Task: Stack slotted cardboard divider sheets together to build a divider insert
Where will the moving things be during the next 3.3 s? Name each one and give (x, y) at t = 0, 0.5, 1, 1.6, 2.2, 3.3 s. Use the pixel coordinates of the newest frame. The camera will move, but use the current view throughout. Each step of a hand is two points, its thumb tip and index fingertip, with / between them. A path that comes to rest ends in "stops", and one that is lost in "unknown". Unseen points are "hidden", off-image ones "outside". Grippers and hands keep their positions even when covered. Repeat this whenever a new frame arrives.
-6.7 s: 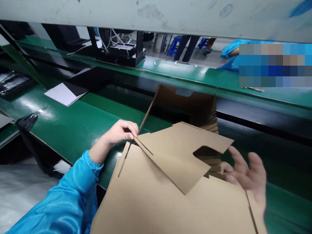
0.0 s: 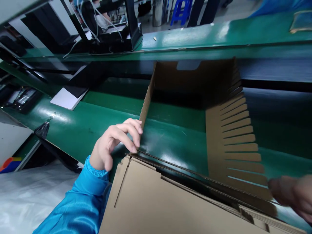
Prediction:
notched cardboard divider sheet: hidden (198, 203) (225, 158) (218, 169) (188, 163) hidden
left hand: (102, 178)/(131, 154) (126, 148)/(130, 148) (132, 148)/(129, 141) (130, 146)/(130, 132) (124, 147)/(115, 142) (125, 143)/(135, 130)

